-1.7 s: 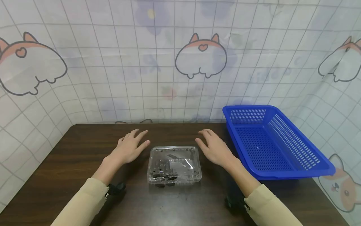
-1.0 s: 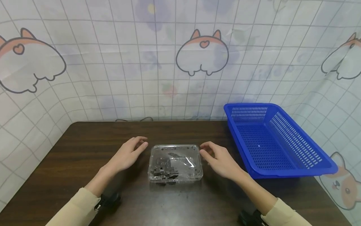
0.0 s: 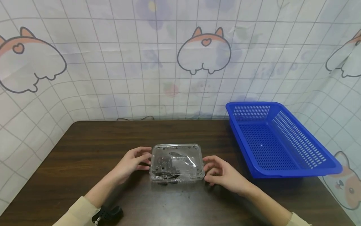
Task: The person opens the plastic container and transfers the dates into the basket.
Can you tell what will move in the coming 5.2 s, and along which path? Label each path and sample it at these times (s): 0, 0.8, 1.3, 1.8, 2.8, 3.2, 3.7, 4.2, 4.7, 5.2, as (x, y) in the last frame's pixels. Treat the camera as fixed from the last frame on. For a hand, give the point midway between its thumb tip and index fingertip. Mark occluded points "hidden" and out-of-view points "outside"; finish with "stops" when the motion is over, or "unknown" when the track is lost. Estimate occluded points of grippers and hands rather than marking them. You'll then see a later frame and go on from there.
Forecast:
right hand: (202, 166) (200, 167) (200, 166) (199, 166) (193, 171) (192, 168) (194, 167) (193, 167) (192, 167) (189, 166)

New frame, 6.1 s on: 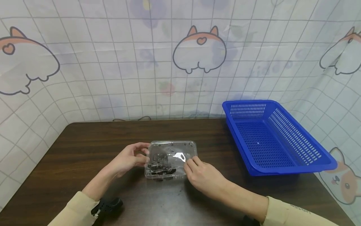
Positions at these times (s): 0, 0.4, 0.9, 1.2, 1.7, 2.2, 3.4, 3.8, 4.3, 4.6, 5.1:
right hand: (189, 164) (190, 166) (189, 161) (190, 158) (192, 152) (194, 146) (195, 125) (194, 122) (193, 123) (193, 125) (194, 128)

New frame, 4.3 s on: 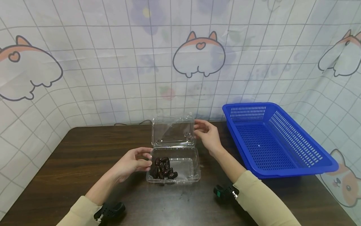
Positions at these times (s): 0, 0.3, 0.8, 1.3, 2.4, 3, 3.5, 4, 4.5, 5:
right hand: (193, 126) (193, 128) (194, 131) (195, 132) (181, 145) (176, 167) (174, 172) (174, 172) (174, 171) (174, 167)

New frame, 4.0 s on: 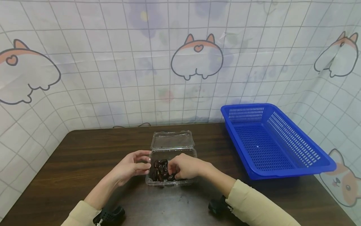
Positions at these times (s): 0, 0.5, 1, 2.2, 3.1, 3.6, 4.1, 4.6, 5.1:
dark brown date: (171, 177) (172, 177) (170, 173) (176, 148) (197, 137) (213, 131) (231, 127) (248, 127) (253, 132)
right hand: (173, 174) (173, 173) (173, 168) (178, 147) (198, 137) (213, 131) (231, 128) (246, 127) (251, 132)

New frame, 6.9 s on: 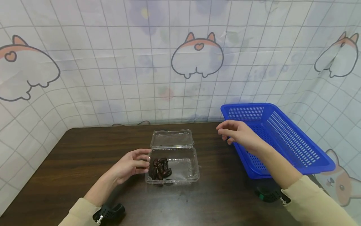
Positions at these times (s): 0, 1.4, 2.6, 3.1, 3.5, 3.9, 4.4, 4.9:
right hand: (216, 130) (179, 152) (169, 163) (169, 166) (167, 170) (168, 170) (167, 171) (166, 166)

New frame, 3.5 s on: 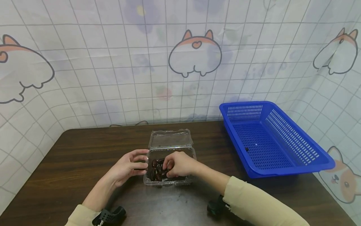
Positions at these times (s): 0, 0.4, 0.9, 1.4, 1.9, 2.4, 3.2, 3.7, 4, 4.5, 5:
dark brown date: (165, 175) (165, 174) (164, 174) (163, 168) (169, 157) (189, 144) (221, 133) (238, 133) (246, 135) (254, 137) (254, 160)
right hand: (166, 171) (166, 171) (166, 172) (164, 166) (170, 155) (189, 144) (220, 134) (236, 135) (244, 135) (251, 138) (249, 138)

